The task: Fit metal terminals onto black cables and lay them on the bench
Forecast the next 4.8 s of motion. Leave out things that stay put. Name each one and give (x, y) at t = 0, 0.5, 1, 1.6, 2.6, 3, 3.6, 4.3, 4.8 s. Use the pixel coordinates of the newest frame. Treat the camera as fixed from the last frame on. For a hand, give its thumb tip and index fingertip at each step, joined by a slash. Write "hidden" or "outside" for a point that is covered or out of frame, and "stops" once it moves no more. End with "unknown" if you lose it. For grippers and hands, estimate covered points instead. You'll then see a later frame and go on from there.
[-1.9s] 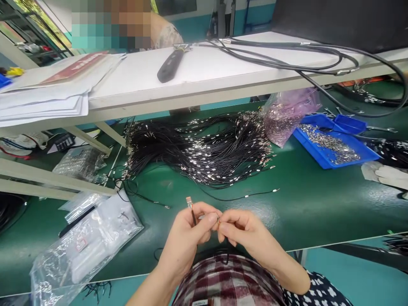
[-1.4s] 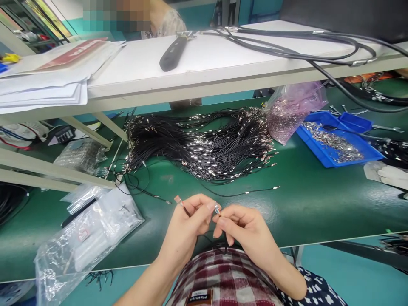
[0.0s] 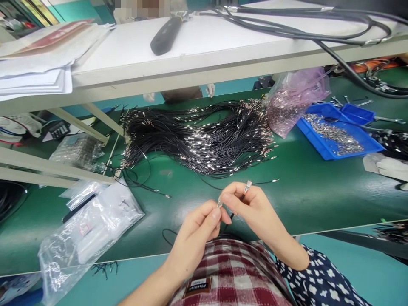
black cable with metal terminals: (228, 224) (224, 225) (222, 226) (220, 225) (220, 234) (223, 234) (222, 232) (221, 226) (224, 224)
left hand: (219, 209)/(227, 226) (215, 225)/(220, 206) (212, 226)/(225, 213) (208, 229)/(224, 219) (215, 195)/(205, 216) (222, 206)/(216, 212) (218, 206)/(217, 205) (207, 202)/(206, 213) unknown
right hand: (222, 195)/(224, 206) (222, 191)/(234, 210) (221, 196)/(233, 214) (220, 196)/(228, 213) (214, 216)/(214, 228) (213, 219)/(217, 227) (217, 213)/(221, 223) (236, 192)/(237, 201) (329, 192)/(331, 207)

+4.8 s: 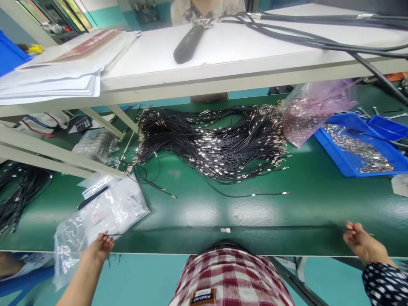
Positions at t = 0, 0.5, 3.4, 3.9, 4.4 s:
black cable with metal terminals: (226, 229) (237, 234) stops
black cable with metal terminals: (220, 193) (224, 186) hidden hidden (145, 235)
clear plastic bag: (99, 221) (99, 221) (73, 216) (56, 226) (61, 217)
right hand: (348, 214)/(349, 231) (260, 200)/(258, 195) unknown

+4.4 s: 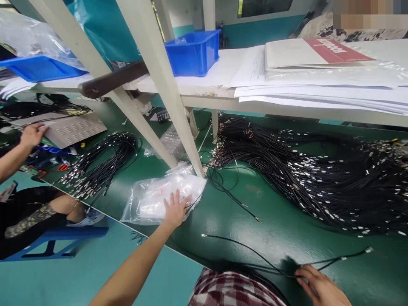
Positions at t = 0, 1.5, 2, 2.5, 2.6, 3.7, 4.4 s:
black cable with metal terminals: (280, 271) (314, 280) outside outside outside outside outside
right hand: (300, 277)/(293, 276) outside outside outside outside outside outside

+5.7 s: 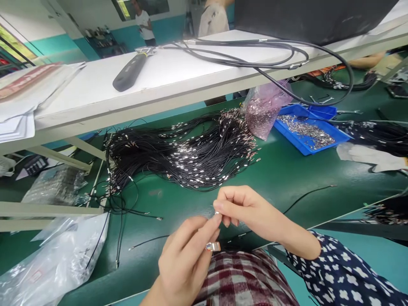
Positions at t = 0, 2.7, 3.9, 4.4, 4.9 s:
black cable with metal terminals: hidden hidden (274, 191) (256, 198) (292, 209)
left hand: (206, 237)/(220, 220) (178, 201)/(178, 206) (208, 179)/(213, 182) (205, 183)/(206, 182) (195, 188)/(200, 193)
right hand: (213, 205)/(225, 219) (257, 174)/(259, 177) unknown

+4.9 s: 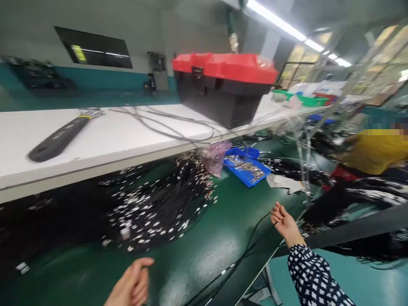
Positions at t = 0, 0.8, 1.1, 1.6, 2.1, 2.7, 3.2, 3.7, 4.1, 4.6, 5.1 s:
black cable with metal terminals: (245, 251) (184, 247) (185, 253) (178, 259) outside outside outside outside outside outside outside
left hand: (144, 257)/(150, 262) outside outside outside (112, 275)/(123, 255) (154, 295)/(160, 289) (149, 300)/(159, 305) outside outside outside outside
right hand: (281, 201)/(279, 203) (156, 297)/(156, 299) (153, 291)/(160, 303) (149, 303)/outside outside outside (169, 273)/(164, 293) (138, 287)/(160, 301) (139, 297)/outside (137, 302)/outside (156, 288)/(155, 297)

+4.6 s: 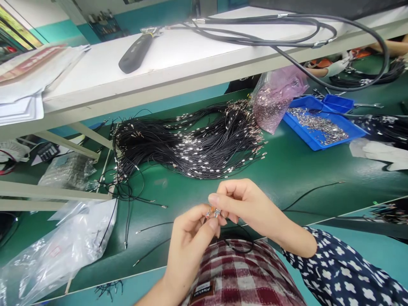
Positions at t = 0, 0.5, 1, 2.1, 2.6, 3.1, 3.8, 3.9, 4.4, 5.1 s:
black cable with metal terminals: (242, 252) (241, 253) (240, 257) (242, 207) (247, 212) (251, 216) hidden hidden hidden hidden
black cable with metal terminals: hidden hidden hidden hidden hidden (213, 180) (188, 177) (202, 177) (303, 181) (243, 213)
left hand: (220, 216)/(224, 225) (214, 215)/(220, 214) (214, 216)/(223, 216) (80, 227)/(87, 228) unknown
right hand: (209, 198)/(224, 214) (221, 195)/(219, 202) (216, 198)/(227, 212) unknown

